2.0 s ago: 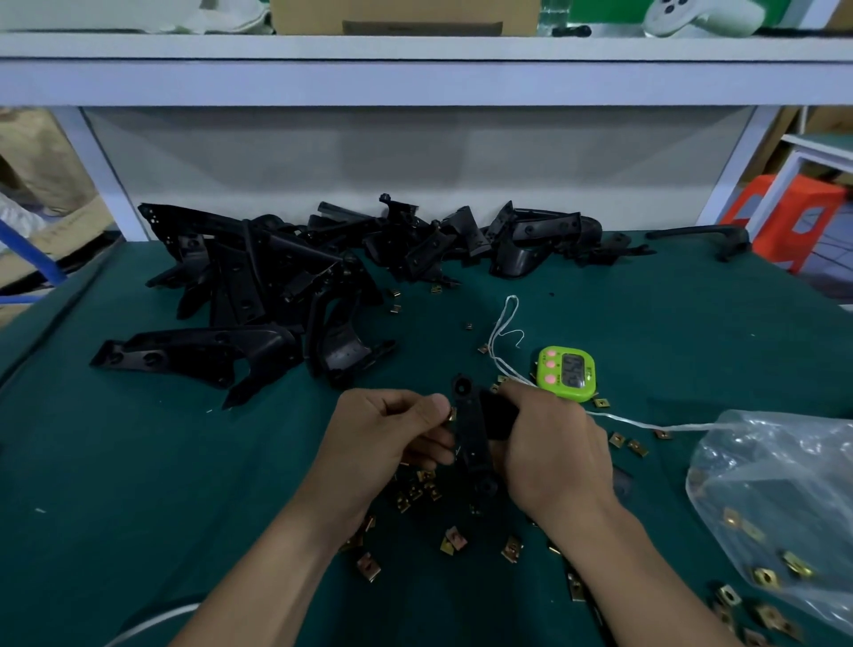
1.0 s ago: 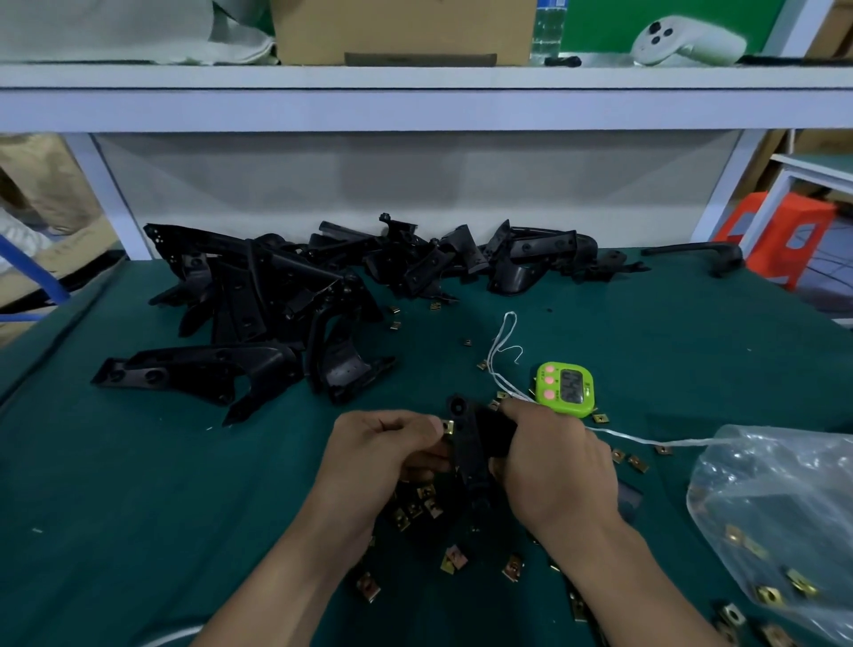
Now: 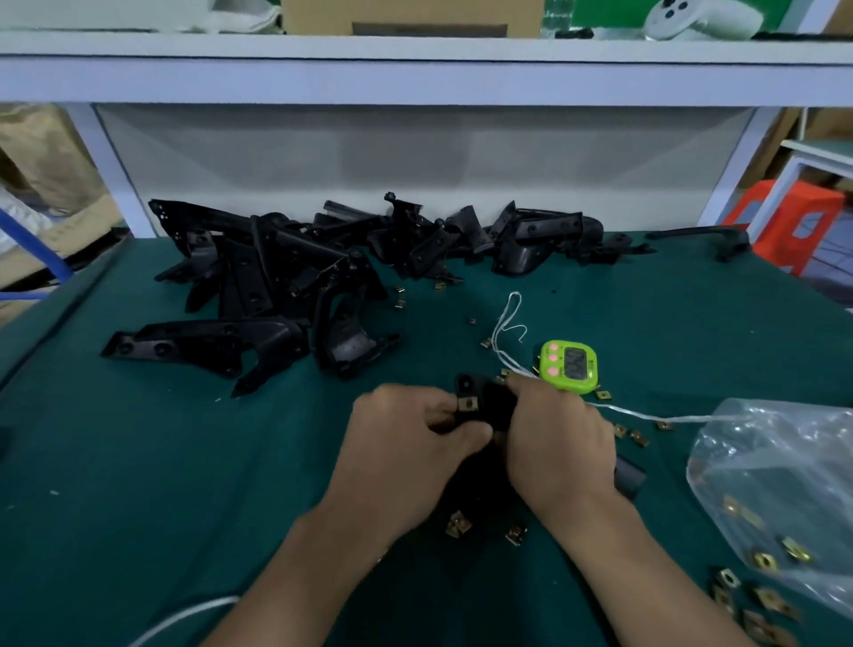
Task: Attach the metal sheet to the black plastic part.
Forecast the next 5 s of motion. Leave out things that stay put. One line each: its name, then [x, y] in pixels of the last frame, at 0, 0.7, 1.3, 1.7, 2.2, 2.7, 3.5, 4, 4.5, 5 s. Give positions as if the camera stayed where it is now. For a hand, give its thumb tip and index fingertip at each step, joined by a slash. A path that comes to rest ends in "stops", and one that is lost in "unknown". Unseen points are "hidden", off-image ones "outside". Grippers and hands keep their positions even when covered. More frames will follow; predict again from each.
black plastic bracket: [488, 416] [488, 414] [489, 415] [492, 414] [497, 410] [504, 414] [494, 421] [492, 417] [520, 405] [516, 407]
small brass metal clip: [468, 403] [478, 389] [478, 389] [481, 385] [486, 380] [492, 387] [480, 398] [477, 401] [508, 378] [503, 381]
small brass metal clip: hidden hidden hidden hidden [446, 400] [461, 404] [475, 438] hidden hidden hidden
left hand: [490, 422]/[487, 412] [443, 424]/[449, 422] [410, 408]/[415, 372] [393, 387]/[402, 374] [447, 410]/[456, 410] [457, 414]/[466, 398] [476, 444]/[485, 449] [496, 450]/[478, 471] [415, 392]/[428, 394] [445, 427]/[442, 421]
right hand: [511, 421]/[503, 402] [501, 420]/[503, 393] [496, 425]/[502, 399] [501, 427]/[503, 399] [503, 424]/[502, 399] [526, 416]/[517, 391] [538, 420]/[519, 401] [516, 423]/[520, 408] [527, 405]/[537, 384] [524, 410]/[532, 393]

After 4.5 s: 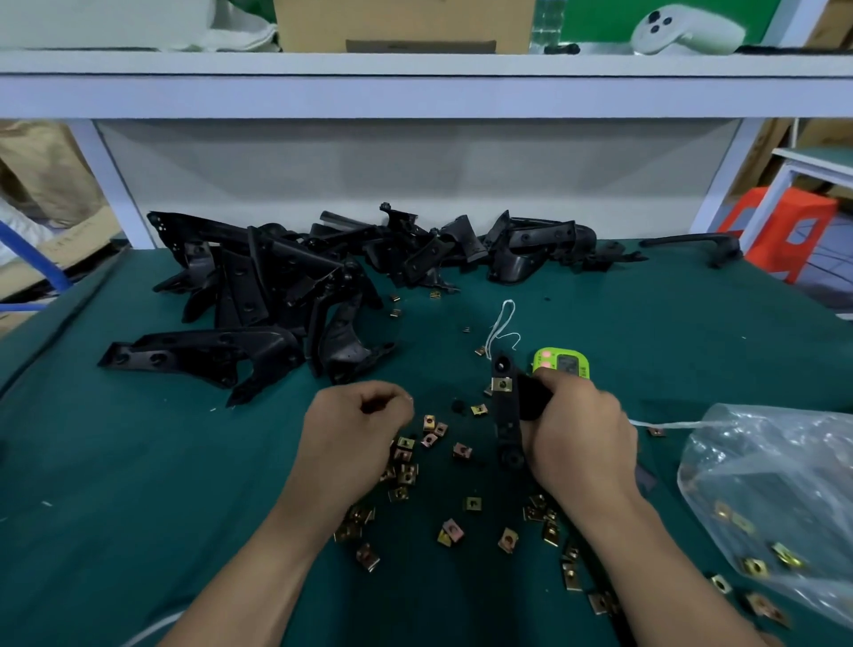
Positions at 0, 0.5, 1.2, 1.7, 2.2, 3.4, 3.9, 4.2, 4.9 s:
black plastic bracket: [513, 411] [509, 414] [506, 411] [506, 413] [503, 414] [494, 429] [496, 428] stops
small brass metal clip: [501, 384] [496, 388] [494, 386] [493, 387] [490, 389] [479, 407] [481, 405] [478, 406] [484, 398]
small brass metal clip: hidden hidden [472, 427] [446, 404] [437, 404] [478, 457] [484, 456] [483, 457] [483, 445]
left hand: [409, 399]/[421, 401] [438, 433]/[436, 428] [459, 413]/[474, 431] [452, 414]/[447, 401] [452, 423]/[458, 411] [479, 480]/[489, 457] [477, 463]/[489, 441] [479, 462]/[493, 417] [480, 447]/[474, 407]
right hand: [520, 411]/[530, 390] [517, 416]/[525, 399] [531, 422]/[525, 401] [516, 418]/[518, 397] [519, 418]/[515, 396] [512, 425]/[515, 404] [538, 427]/[523, 407] [541, 427]/[514, 403] [550, 420]/[523, 398]

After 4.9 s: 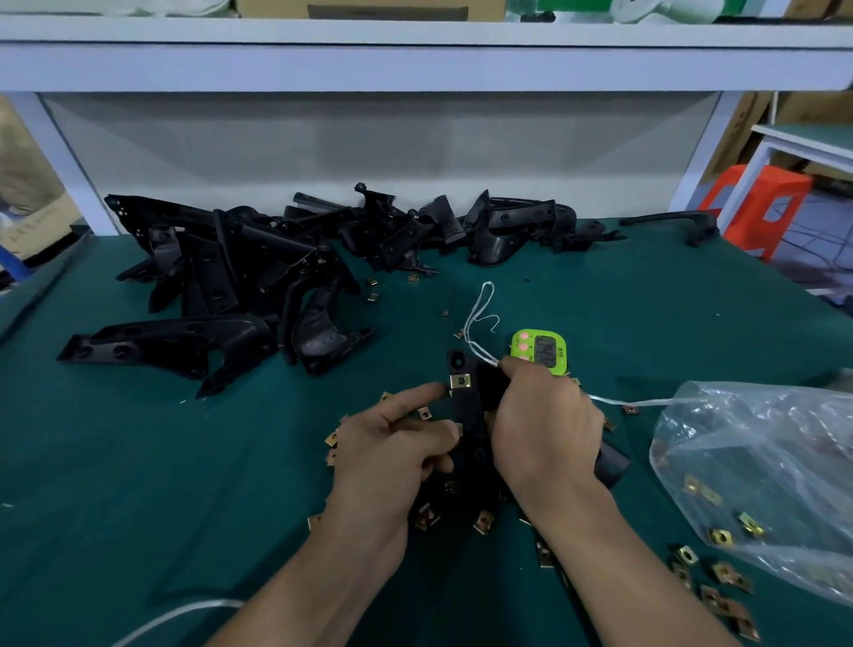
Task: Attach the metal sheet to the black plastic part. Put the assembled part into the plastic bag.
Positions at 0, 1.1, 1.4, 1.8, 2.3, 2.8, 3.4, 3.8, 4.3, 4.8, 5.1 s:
black plastic bracket: [473, 406] [476, 365] [630, 317] outside outside hidden hidden hidden hidden hidden hidden
black plastic bracket: [396, 237] [396, 237] [396, 237] [396, 237] [396, 237] [396, 237] [396, 237] [381, 241] [372, 349] [374, 432] [365, 433]
small brass metal clip: [461, 382] [462, 348] [591, 281] hidden hidden hidden hidden hidden hidden hidden hidden
small brass metal clip: [458, 430] [455, 396] hidden hidden hidden hidden hidden hidden hidden hidden hidden
left hand: [455, 432]/[449, 391] [491, 364]/[471, 334] [589, 301]/[593, 255] outside outside [616, 281]/[658, 270] [373, 433]/[377, 391] [360, 415]/[355, 419] [339, 383]/[337, 364] [344, 396]/[356, 384] [334, 399]/[349, 388]
right hand: [526, 402]/[501, 381] [497, 370]/[500, 369] [626, 373]/[645, 370] outside outside [647, 302]/[628, 301] [371, 299]/[369, 233] [407, 276]/[395, 275] [467, 352]/[446, 323] [420, 421]/[401, 401] [335, 474]/[360, 428]

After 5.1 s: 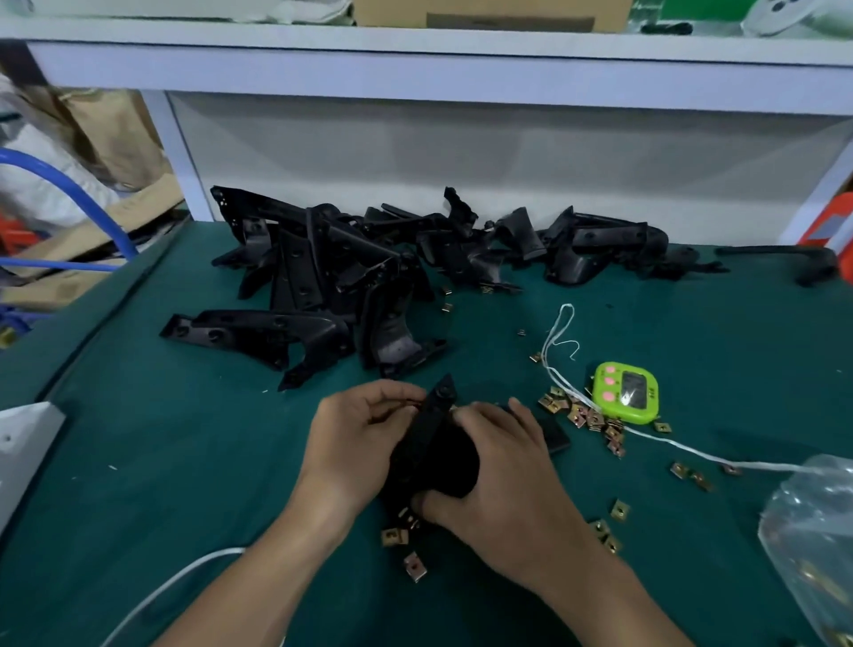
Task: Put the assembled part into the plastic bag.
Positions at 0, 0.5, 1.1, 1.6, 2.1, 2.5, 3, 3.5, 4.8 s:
black plastic bracket: [440, 451] [477, 429] [468, 467] [451, 486] [443, 487] [469, 451] [487, 434] [489, 435] [502, 427]
small brass metal clip: hidden [428, 403] [458, 429] [451, 452] [463, 442] [471, 436] [496, 415] [499, 416] [515, 407]
left hand: [410, 410]/[429, 403] [422, 410]/[434, 389] [454, 435]/[467, 421] [459, 453]/[441, 464] [475, 452]/[453, 478] [484, 453]/[497, 429] [421, 488]/[432, 472] [429, 446]/[436, 422] [425, 413]/[447, 404]
right hand: [412, 492]/[437, 446] [459, 457]/[468, 473] [457, 493]/[477, 491] [468, 513]/[498, 512] [457, 504]/[482, 510] [476, 471]/[494, 495] [482, 464]/[520, 483] [481, 459]/[522, 482] [489, 464]/[524, 471]

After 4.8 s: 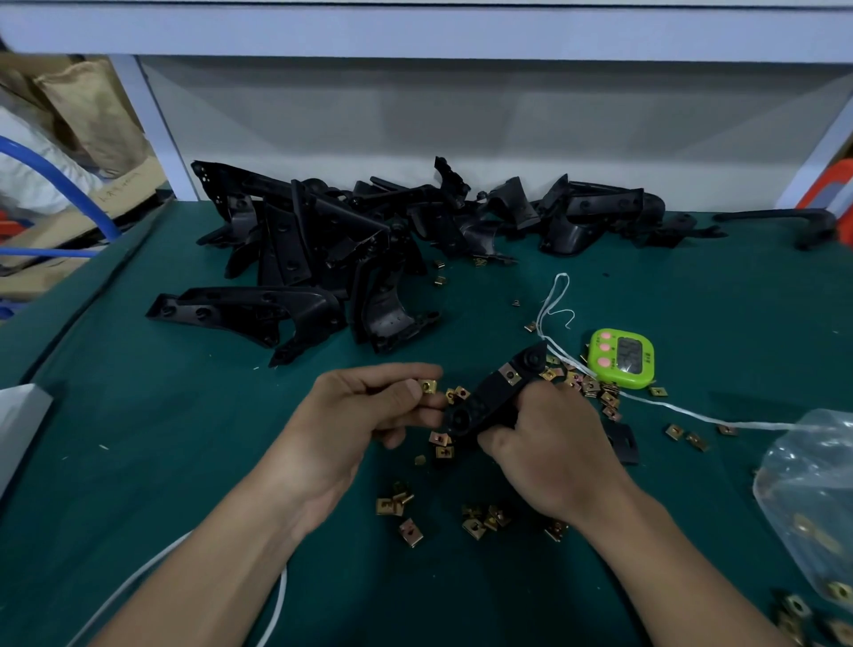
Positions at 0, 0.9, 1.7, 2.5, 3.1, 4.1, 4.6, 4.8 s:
black plastic bracket: [497, 395] [479, 418] [470, 426] [481, 416] [485, 412] [504, 388] outside outside
small brass metal clip: [509, 374] [484, 394] [475, 403] [489, 396] [496, 390] [477, 356] outside hidden
small brass metal clip: [428, 387] [442, 427] [437, 440] [461, 433] [463, 424] hidden hidden hidden
left hand: [417, 381]/[439, 372] [451, 443]/[452, 401] [436, 437]/[452, 400] [462, 448]/[500, 384] [486, 436]/[491, 385] [473, 387]/[498, 344] outside outside
right hand: [484, 431]/[519, 437] [480, 459]/[517, 443] [481, 448]/[515, 452] [477, 430]/[515, 441] [484, 424]/[516, 435] [560, 411]/[547, 386] outside outside

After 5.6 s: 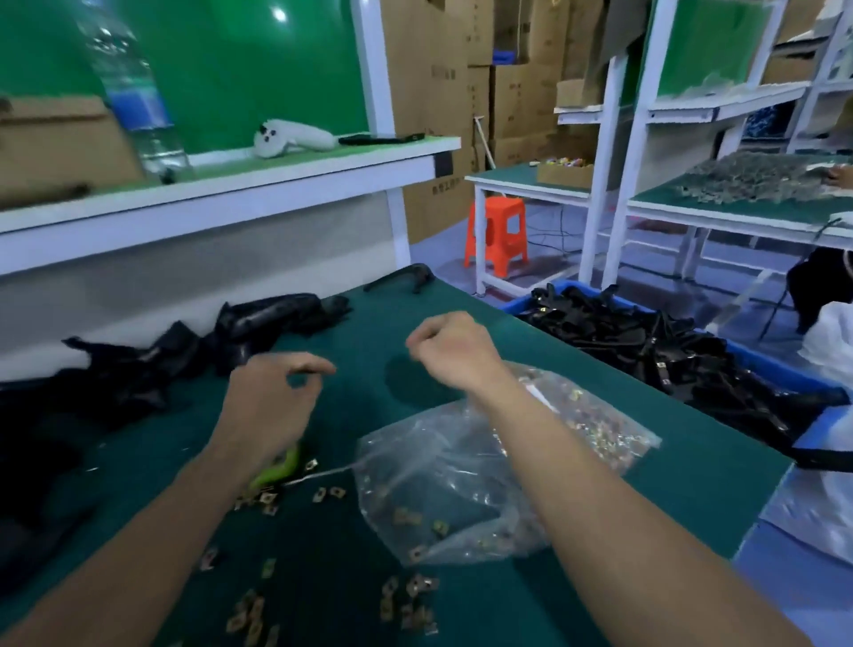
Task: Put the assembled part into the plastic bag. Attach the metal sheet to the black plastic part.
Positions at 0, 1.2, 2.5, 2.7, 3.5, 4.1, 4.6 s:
curved black plastic bracket: [33, 534] [130, 486] [140, 577] [150, 573] [198, 527] [128, 562] [119, 576]
left hand: [315, 372]/[338, 373] outside outside outside outside/[18, 626] outside/[29, 636] outside/[40, 642]
right hand: [423, 349]/[404, 352] [43, 492]/[67, 492] [84, 568]/[117, 564] outside/[122, 578] [155, 562]/[181, 540] outside/[47, 628] outside

